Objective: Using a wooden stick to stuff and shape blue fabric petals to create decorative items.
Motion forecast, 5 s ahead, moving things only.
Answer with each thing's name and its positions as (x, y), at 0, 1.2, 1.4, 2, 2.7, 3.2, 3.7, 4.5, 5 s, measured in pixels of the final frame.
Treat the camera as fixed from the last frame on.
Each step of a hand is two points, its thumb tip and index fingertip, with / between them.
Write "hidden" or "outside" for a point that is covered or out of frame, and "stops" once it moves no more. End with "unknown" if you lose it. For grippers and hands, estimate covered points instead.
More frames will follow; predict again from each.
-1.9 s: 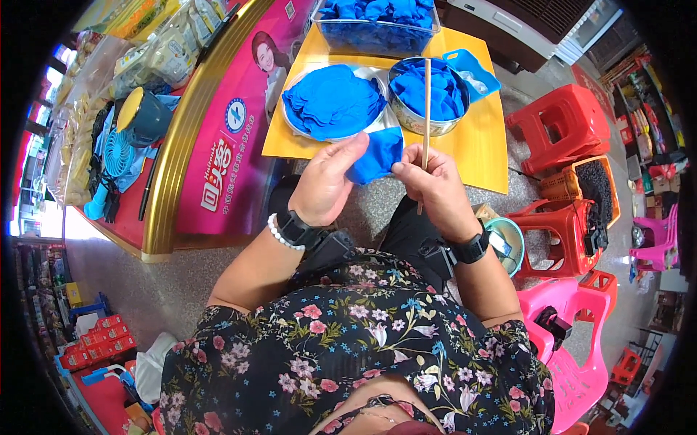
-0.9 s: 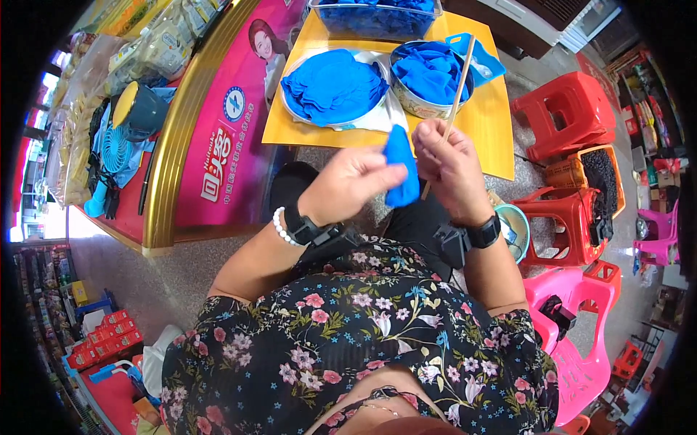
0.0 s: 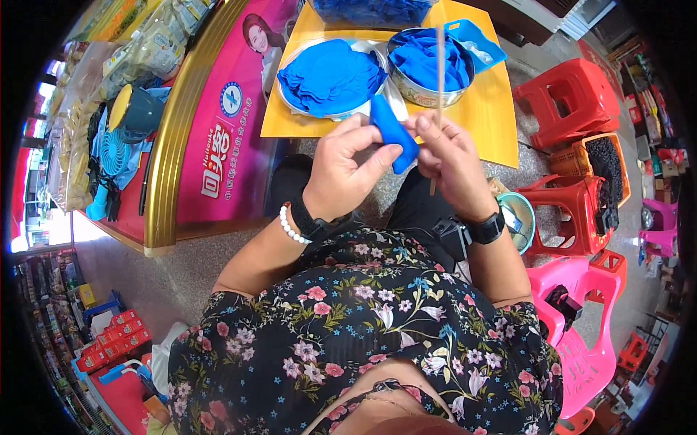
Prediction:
blue fabric petal: (393, 134) (380, 142) (400, 147) (387, 142) (384, 146) (392, 138) (375, 121) (351, 115) (348, 114)
wooden stick: (440, 111) (427, 114) (445, 112) (436, 112) (427, 111) (430, 116) (425, 110) (417, 136) (412, 136)
left hand: (399, 154)/(395, 146) (376, 124)/(384, 111) (386, 132)/(397, 122) (387, 126)/(383, 111) (377, 125)/(383, 118) (370, 131)/(375, 117) (356, 112)/(366, 108) (329, 89)/(341, 93) (326, 86)/(339, 92)
right hand: (423, 121)/(415, 132) (404, 137)/(398, 153) (418, 121)/(410, 137) (407, 134)/(400, 136) (401, 138)/(402, 143) (404, 140)/(399, 142) (422, 131)/(425, 119) (430, 148)/(428, 156) (427, 151)/(427, 156)

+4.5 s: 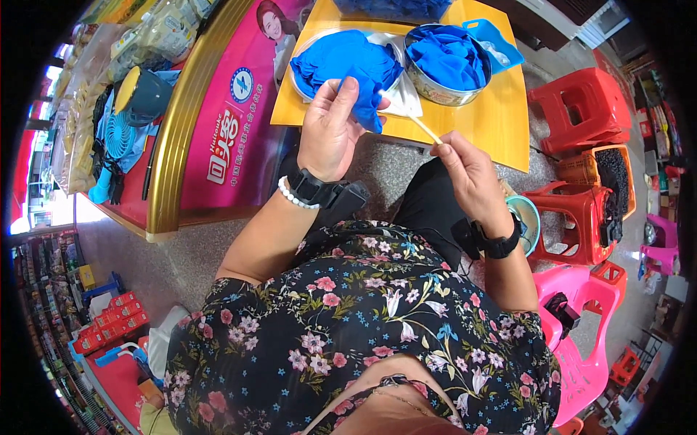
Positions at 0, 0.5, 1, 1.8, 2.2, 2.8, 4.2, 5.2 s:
blue fabric petal: (366, 108) (363, 107) (384, 106) (381, 124) (383, 126) (391, 121) (391, 130) (401, 117)
wooden stick: (431, 134) (426, 133) (421, 133) (414, 144) (414, 144) (418, 137) (412, 151) (425, 139)
left hand: (346, 79)/(357, 84) (343, 77)/(355, 83) (390, 111)/(377, 109) (392, 106)/(390, 95) (394, 110)/(391, 99) (395, 111)/(387, 114) (399, 123)/(397, 125) (392, 115)/(387, 98)
right hand: (444, 147)/(441, 154) (440, 150)/(440, 155) (432, 146)/(428, 154) (425, 154)/(420, 160) (424, 155)/(418, 160) (426, 152)/(415, 166) (418, 158)/(409, 172) (431, 148)/(421, 163)

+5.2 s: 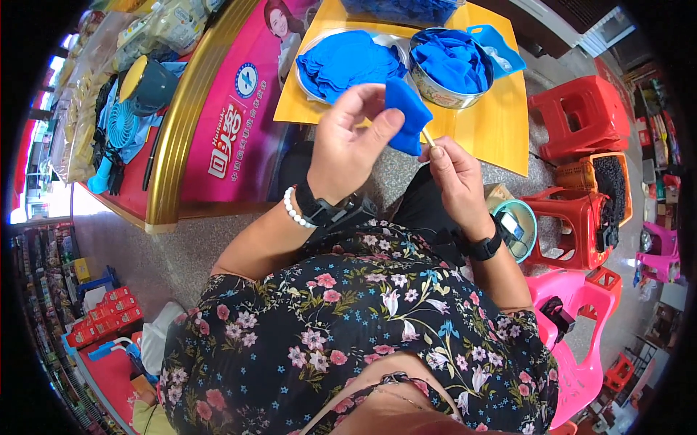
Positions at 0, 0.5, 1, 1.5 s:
blue fabric petal: (407, 116) (395, 132) (394, 141) (403, 139)
left hand: (399, 114)/(395, 97) (396, 114)/(390, 104) (401, 120)/(404, 109) (408, 123)/(414, 117)

